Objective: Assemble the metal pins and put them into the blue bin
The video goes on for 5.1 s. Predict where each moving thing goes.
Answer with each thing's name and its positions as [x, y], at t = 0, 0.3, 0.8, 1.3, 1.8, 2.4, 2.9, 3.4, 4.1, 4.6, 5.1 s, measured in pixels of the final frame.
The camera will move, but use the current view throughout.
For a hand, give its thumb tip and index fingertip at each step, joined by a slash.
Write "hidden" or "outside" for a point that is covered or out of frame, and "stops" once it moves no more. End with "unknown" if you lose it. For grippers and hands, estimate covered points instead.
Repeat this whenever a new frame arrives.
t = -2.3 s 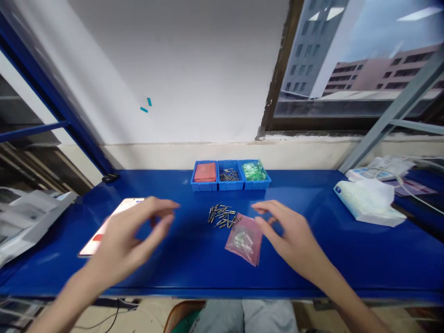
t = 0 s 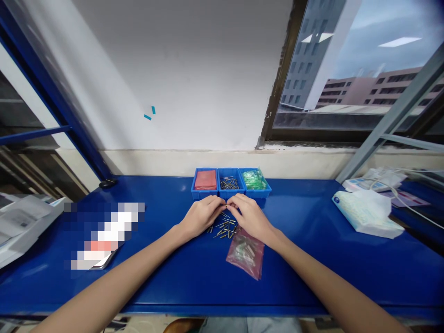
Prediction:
small metal pin: [226, 203] [227, 203] [226, 204] [226, 203] [227, 205] [226, 203] [227, 202] [226, 202] [225, 196] [216, 190] hidden
left hand: [224, 208]/[225, 207] [223, 207]/[226, 205] [224, 208]/[226, 203] [225, 202]/[224, 201] [225, 209]/[226, 210] [224, 207]/[228, 204] [224, 206]/[226, 205] [223, 204]/[224, 202] [222, 200]/[223, 196] [216, 196]/[220, 194] [215, 210]/[220, 208]
right hand: [229, 206]/[228, 209] [230, 204]/[228, 208] [227, 205]/[228, 211] [227, 207]/[226, 212] [231, 207]/[230, 211] [230, 206]/[229, 210] [229, 204]/[229, 210] [229, 206]/[226, 208] [234, 195]/[232, 197] [243, 191]/[238, 192] [231, 209]/[229, 213]

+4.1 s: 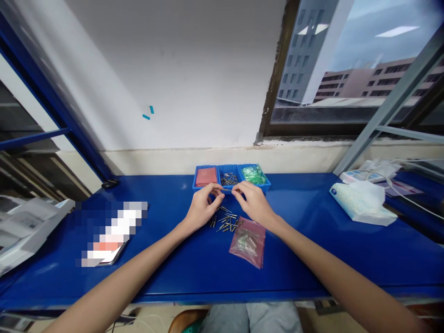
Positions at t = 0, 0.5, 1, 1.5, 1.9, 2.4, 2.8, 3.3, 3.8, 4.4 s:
small metal pin: [226, 191] [217, 186] hidden hidden hidden hidden hidden hidden hidden hidden
left hand: [223, 194]/[224, 191] [217, 191]/[221, 190] [217, 205]/[221, 203] [217, 205]/[222, 205] [217, 206]/[222, 206] [216, 206]/[222, 203] [215, 203]/[221, 198] [220, 202]/[224, 197] [221, 202]/[226, 194] [224, 199]/[226, 194]
right hand: [235, 190]/[233, 192] [243, 185]/[239, 187] [232, 203]/[230, 207] [230, 207]/[229, 210] [230, 208]/[229, 211] [229, 208]/[229, 211] [231, 204]/[228, 204] [229, 201]/[228, 205] stops

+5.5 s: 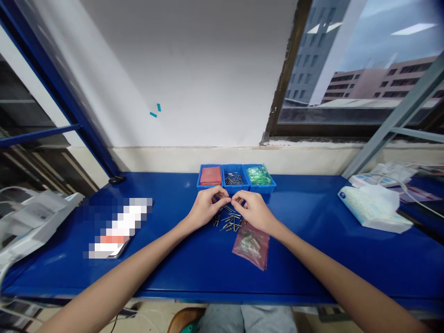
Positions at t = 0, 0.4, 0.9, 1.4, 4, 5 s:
small metal pin: [231, 198] [228, 198] [230, 197] [230, 185] hidden hidden
left hand: [231, 199]/[228, 198] [227, 201]/[228, 201] [230, 197]/[229, 195] [225, 193]/[228, 186] [203, 193]/[203, 188] [227, 205]/[227, 204]
right hand: [234, 201]/[231, 205] [232, 200]/[231, 204] [231, 201]/[230, 203] [243, 189]/[240, 192] [236, 205]/[235, 209] [240, 202]/[238, 204]

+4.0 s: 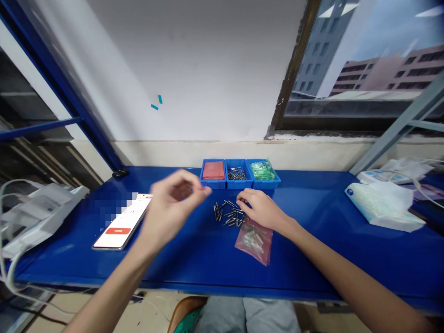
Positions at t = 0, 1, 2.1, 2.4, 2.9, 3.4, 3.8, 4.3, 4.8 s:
left hand: [206, 188]/[205, 183] [229, 200]/[230, 200] [229, 202]/[231, 203] [229, 203]/[230, 203] [231, 204]/[232, 200] [232, 198]/[230, 199] [233, 194]/[236, 189] [232, 194]/[235, 192] [236, 192]/[234, 192]

